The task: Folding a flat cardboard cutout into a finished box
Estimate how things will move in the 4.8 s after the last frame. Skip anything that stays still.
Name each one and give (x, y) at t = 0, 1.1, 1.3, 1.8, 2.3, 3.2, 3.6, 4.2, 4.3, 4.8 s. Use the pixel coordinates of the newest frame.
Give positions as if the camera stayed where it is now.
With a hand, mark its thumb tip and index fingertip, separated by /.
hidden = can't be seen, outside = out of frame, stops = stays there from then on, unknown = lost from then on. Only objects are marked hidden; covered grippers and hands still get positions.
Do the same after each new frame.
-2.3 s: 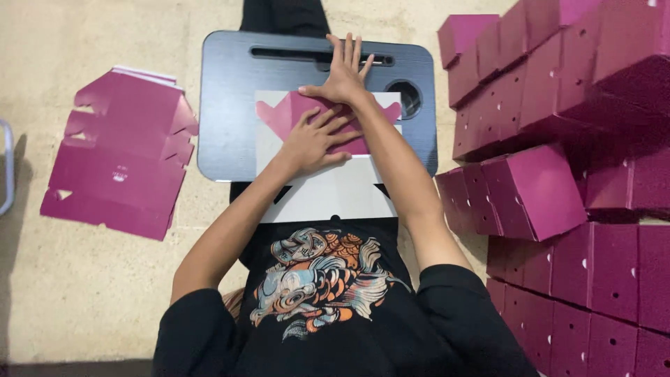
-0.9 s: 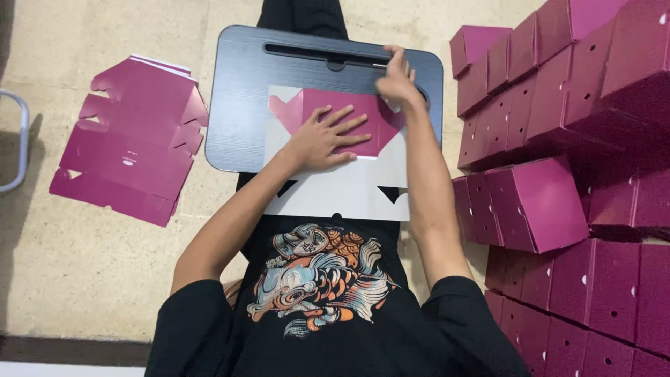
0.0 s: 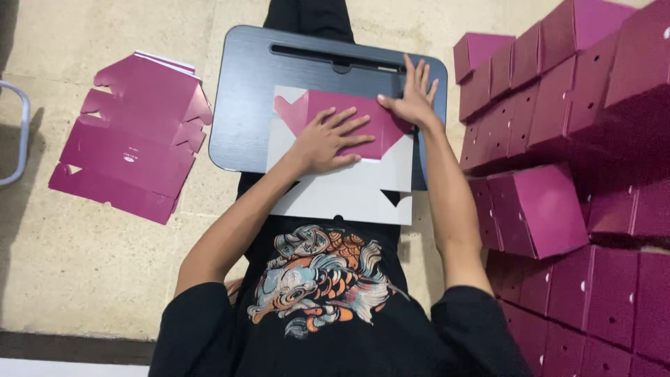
magenta and white cardboard box cutout: (341, 149) (341, 149) (342, 148) (343, 150) (342, 151) (337, 152) (344, 130) (342, 134) (342, 133) (339, 128)
left hand: (360, 159)/(375, 137) (349, 146)/(328, 92) (348, 143)/(327, 92) (347, 144)/(329, 96) (343, 171)/(327, 101) (347, 99)/(327, 79) (336, 37)/(322, 21) (364, 137)/(371, 110) stops
right hand: (373, 99)/(405, 55) (327, 92)/(365, 44) (344, 93)/(383, 47) (392, 120)/(401, 98) (364, 178)/(388, 125) (409, 99)/(452, 56) (453, 42)/outside (386, 129)/(409, 100) (386, 130)/(412, 98) (379, 137)/(399, 106)

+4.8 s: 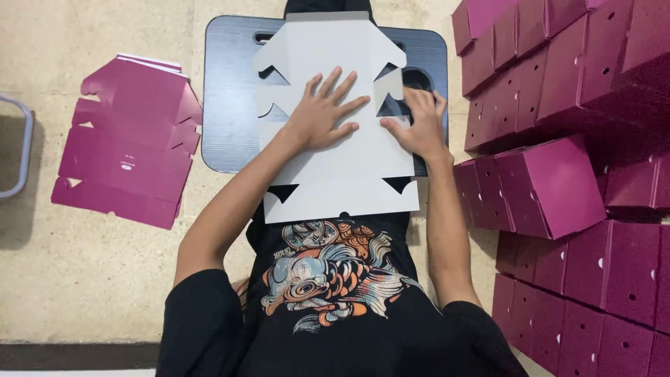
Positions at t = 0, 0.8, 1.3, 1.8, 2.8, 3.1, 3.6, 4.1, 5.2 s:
left hand: (358, 127)/(369, 100) (358, 119)/(352, 108) (368, 120)/(370, 93) (360, 88)/(350, 46) (361, 114)/(352, 76) (360, 112)/(353, 74) (313, 91)/(341, 67) (316, 109)/(303, 62) (295, 86)/(264, 66)
right hand: (378, 122)/(398, 88) (384, 150)/(411, 114) (389, 102)/(404, 84) (362, 124)/(372, 83) (366, 115)/(374, 96) (374, 121)/(377, 113) (334, 126)/(327, 115) (336, 114)/(343, 86) (335, 119)/(339, 89)

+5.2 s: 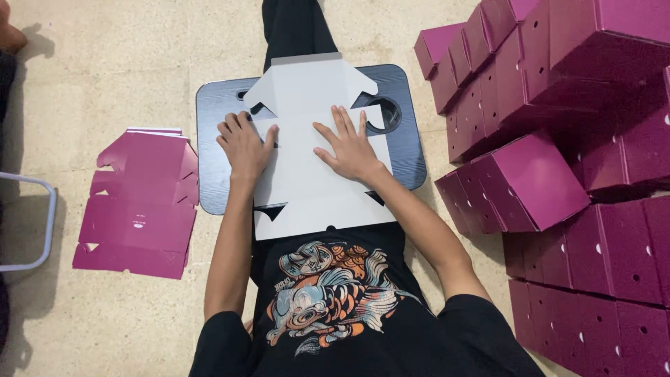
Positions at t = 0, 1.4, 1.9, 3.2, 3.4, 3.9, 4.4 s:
left hand: (276, 128)/(246, 116) (276, 141)/(294, 127) (284, 133)/(288, 121) (286, 141)/(283, 125) (284, 142)/(283, 126) (287, 145)/(278, 109) (270, 128)/(268, 114)

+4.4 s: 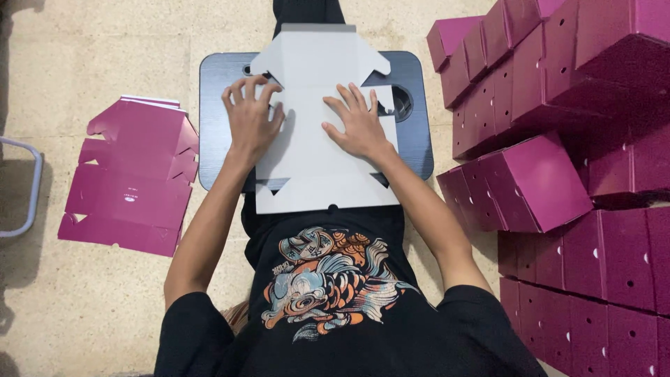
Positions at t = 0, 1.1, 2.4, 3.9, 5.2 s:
left hand: (278, 107)/(278, 92) (345, 156)/(360, 133) (345, 152)/(343, 126) (352, 153)/(347, 114) (309, 117)/(316, 88)
right hand: (323, 125)/(325, 101) (394, 139)/(401, 136) (360, 99)/(381, 68) (357, 107)/(379, 62) (312, 186)/(304, 177)

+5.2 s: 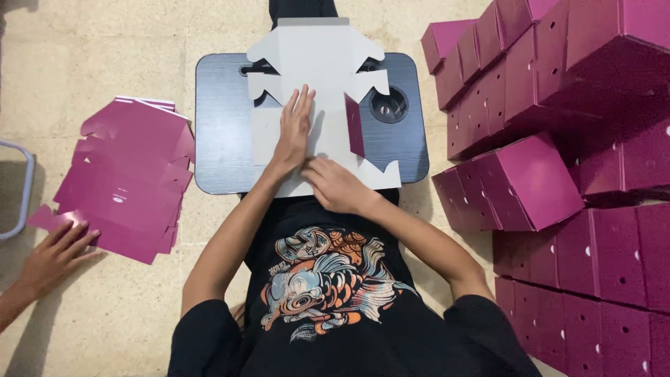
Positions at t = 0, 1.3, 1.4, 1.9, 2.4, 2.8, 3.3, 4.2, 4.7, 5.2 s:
left hand: (306, 117)/(312, 89) (278, 135)/(254, 118) (285, 126)/(274, 108) (299, 143)/(300, 111) (289, 130)/(293, 113) (287, 141)/(294, 116) (288, 161)/(291, 116) (289, 154)/(293, 116) (287, 161)/(292, 114) (290, 161)/(291, 115)
right hand: (309, 186)/(301, 177) (316, 142)/(325, 114) (317, 142)/(326, 114) (307, 159)/(306, 123) (308, 157)/(310, 122) (306, 155)/(309, 118) stops

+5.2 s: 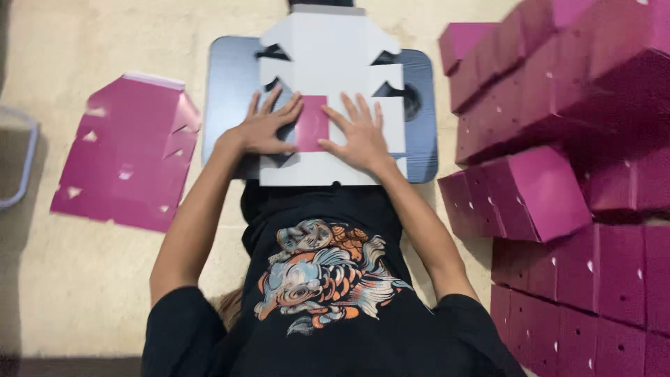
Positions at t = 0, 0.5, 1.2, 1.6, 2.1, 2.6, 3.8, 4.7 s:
magenta and white cardboard box cutout: (331, 96) (329, 97) (327, 93) (335, 83) (327, 87) stops
left hand: (299, 150)/(303, 104) (312, 127)/(304, 102) (330, 180)/(311, 143) (322, 137)/(326, 113) (326, 146)/(327, 119) (325, 151)/(328, 123) (329, 156)/(328, 133) (326, 158)/(327, 122)
right hand: (316, 143)/(322, 107) (334, 154)/(333, 112) (337, 190)/(323, 159) (341, 140)/(340, 131) (338, 133)/(335, 110) (328, 153)/(341, 100) (339, 156)/(362, 97) (333, 153)/(350, 114)

